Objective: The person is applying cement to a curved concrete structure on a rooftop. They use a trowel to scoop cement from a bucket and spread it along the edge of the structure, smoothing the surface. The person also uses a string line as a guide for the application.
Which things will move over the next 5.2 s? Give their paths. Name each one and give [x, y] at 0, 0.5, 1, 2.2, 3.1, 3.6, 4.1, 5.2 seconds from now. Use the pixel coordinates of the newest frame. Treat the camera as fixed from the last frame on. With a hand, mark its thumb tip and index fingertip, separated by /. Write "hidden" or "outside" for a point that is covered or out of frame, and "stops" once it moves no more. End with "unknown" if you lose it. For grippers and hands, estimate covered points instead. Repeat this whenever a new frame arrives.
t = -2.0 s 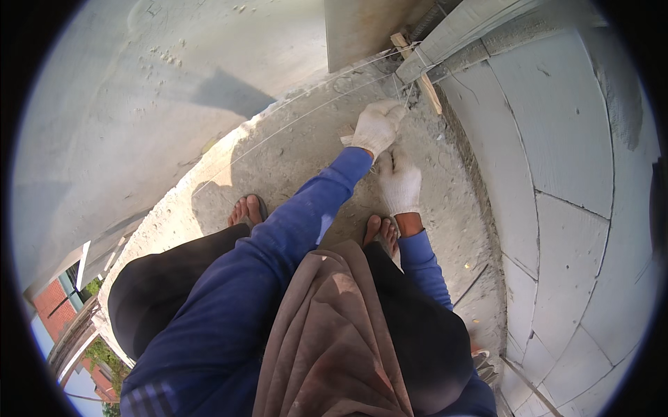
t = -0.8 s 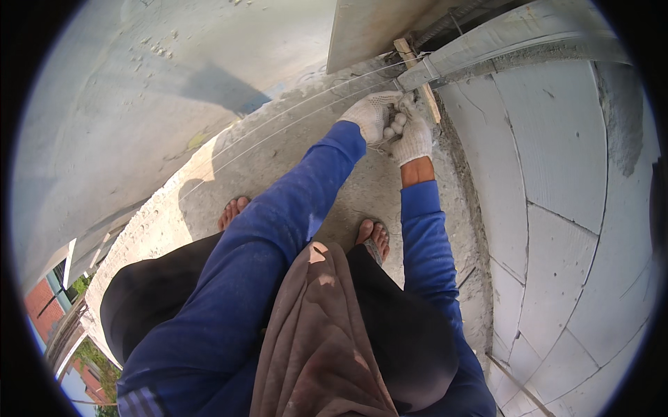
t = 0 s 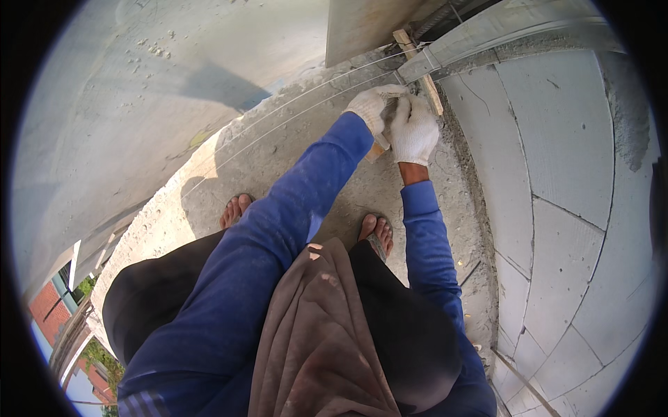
white string line: [405, 96] [407, 102] [405, 93] [416, 96] [411, 94] [409, 93] [430, 102] [427, 95]
left hand: [400, 103]/[408, 93] [394, 110]/[407, 95] [395, 107]/[405, 94] [418, 100]/[418, 104] [402, 98]/[415, 97] [402, 100]/[413, 100] [409, 94]/[418, 94] [419, 100]/[427, 94]
right hand: [404, 99]/[407, 100] [401, 104]/[420, 98] [405, 95]/[398, 94] [421, 103]/[408, 102] [408, 105]/[416, 104] [414, 102]/[402, 104] [446, 115]/[450, 113] [438, 104]/[438, 107]

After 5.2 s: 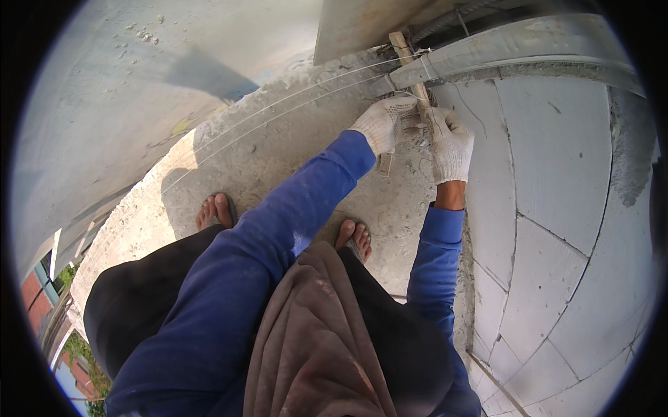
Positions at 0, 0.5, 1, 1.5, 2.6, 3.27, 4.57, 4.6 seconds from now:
white string line: [420, 102] [411, 95] [424, 101] [423, 137] [396, 184] [379, 110] [407, 162] [407, 161]
left hand: [410, 106]/[419, 101] [320, 89]/[331, 89] [340, 88]/[343, 91] [409, 97]/[414, 96] [397, 126]/[399, 125] [377, 128]/[380, 127] [410, 116]/[413, 113] [409, 117]/[412, 114]
right hand: [430, 112]/[429, 115] [440, 110]/[429, 103] [445, 116]/[443, 115] [421, 158]/[416, 157] [424, 201]/[419, 196] [391, 101]/[400, 94] [403, 222]/[397, 216] [400, 224]/[394, 218]

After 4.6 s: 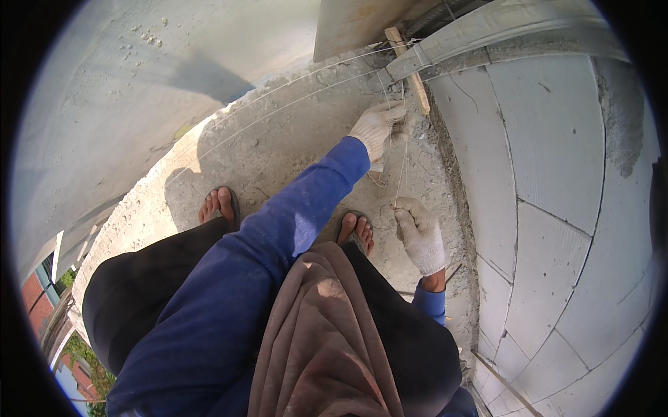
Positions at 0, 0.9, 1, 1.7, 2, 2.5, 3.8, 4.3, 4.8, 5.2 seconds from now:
white string line: [404, 151] [400, 114] [397, 113] [394, 123] [393, 125] [379, 133] [373, 120] [375, 135] [367, 135] [369, 138]
small wooden block: [377, 164] [377, 164] [377, 164] [377, 164] [377, 164] [377, 164] hidden hidden hidden [307, 119]
left hand: [404, 108]/[407, 106] [400, 135]/[404, 136] [397, 135]/[402, 139] [387, 138]/[394, 144] [387, 140]/[393, 146] [341, 116]/[345, 115] [336, 100]/[334, 95] [348, 98]/[345, 94] [345, 88]/[341, 87] [353, 81]/[349, 81]
right hand: [399, 213]/[393, 207] [419, 118]/[410, 115] [410, 99]/[396, 97] [407, 105]/[398, 104] [406, 106]/[396, 104] [405, 99]/[397, 93] [414, 101]/[404, 93] [407, 112]/[398, 102] [414, 110]/[409, 107] [412, 108]/[407, 107]

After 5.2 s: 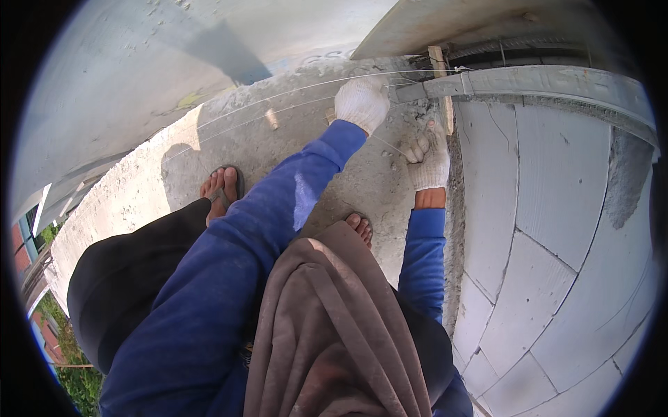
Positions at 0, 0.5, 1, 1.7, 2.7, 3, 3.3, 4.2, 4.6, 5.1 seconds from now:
white string line: [388, 145] [391, 146] [378, 137] [381, 132] [383, 129] [383, 130] [421, 101] [432, 109] [439, 113] [426, 111]
small wooden block: [333, 115] [329, 149] [326, 181] [333, 182] [333, 182] [333, 182] [333, 182] hidden hidden hidden
left hand: [386, 88]/[381, 86] [373, 73]/[371, 67] [361, 210]/[355, 198] [345, 100]/[349, 88] [358, 91]/[357, 87] [357, 93]/[356, 86] [409, 115]/[407, 102] [461, 118]/[449, 127] [451, 105]/[448, 121] [445, 100]/[442, 110]
right hand: [434, 125]/[430, 124] [437, 129]/[436, 126] [450, 140]/[442, 136] [447, 121]/[442, 116] [421, 125]/[420, 119] [420, 123]/[419, 117] [458, 125]/[446, 121] [436, 131]/[427, 133] [458, 124]/[447, 119] [441, 116]/[435, 112]

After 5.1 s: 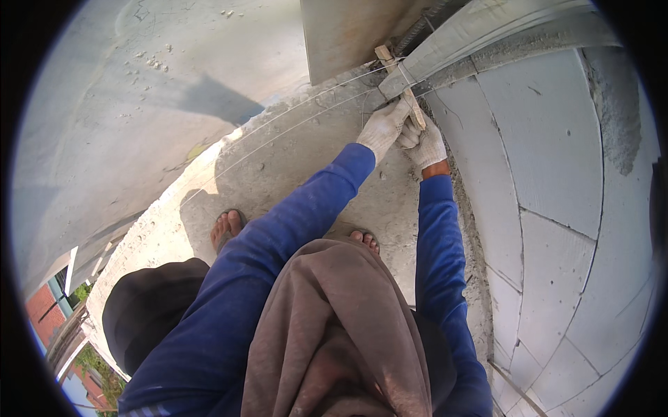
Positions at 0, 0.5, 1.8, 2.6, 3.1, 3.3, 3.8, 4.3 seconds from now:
white string line: [399, 113] [395, 113] [388, 125] [390, 126] [375, 145] [389, 142] [361, 122] [361, 112]
left hand: [407, 96]/[413, 107] [390, 107]/[399, 111] [375, 129]/[377, 125] [359, 155]/[354, 154] [381, 175]/[375, 174] [387, 172]/[383, 174] [376, 156]/[376, 158] [360, 138]/[355, 139]
right hand: [418, 112]/[410, 110] [402, 127]/[402, 121] [400, 130]/[399, 127] [404, 133]/[394, 131] [432, 116]/[421, 118] [405, 132]/[395, 131] [434, 120]/[424, 123] [410, 124]/[406, 123]

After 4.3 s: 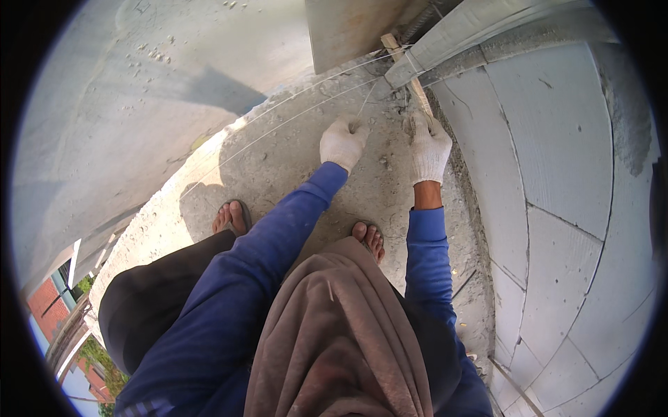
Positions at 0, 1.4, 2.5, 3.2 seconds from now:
white string line: [365, 101] [367, 93] [361, 119] [352, 130]
left hand: [365, 127]/[359, 128] [360, 120]/[349, 112] [356, 174]/[351, 165] [353, 187]/[354, 179]
right hand: [416, 114]/[411, 113] [404, 126]/[395, 123] [379, 174]/[383, 159] [404, 188]/[410, 177]

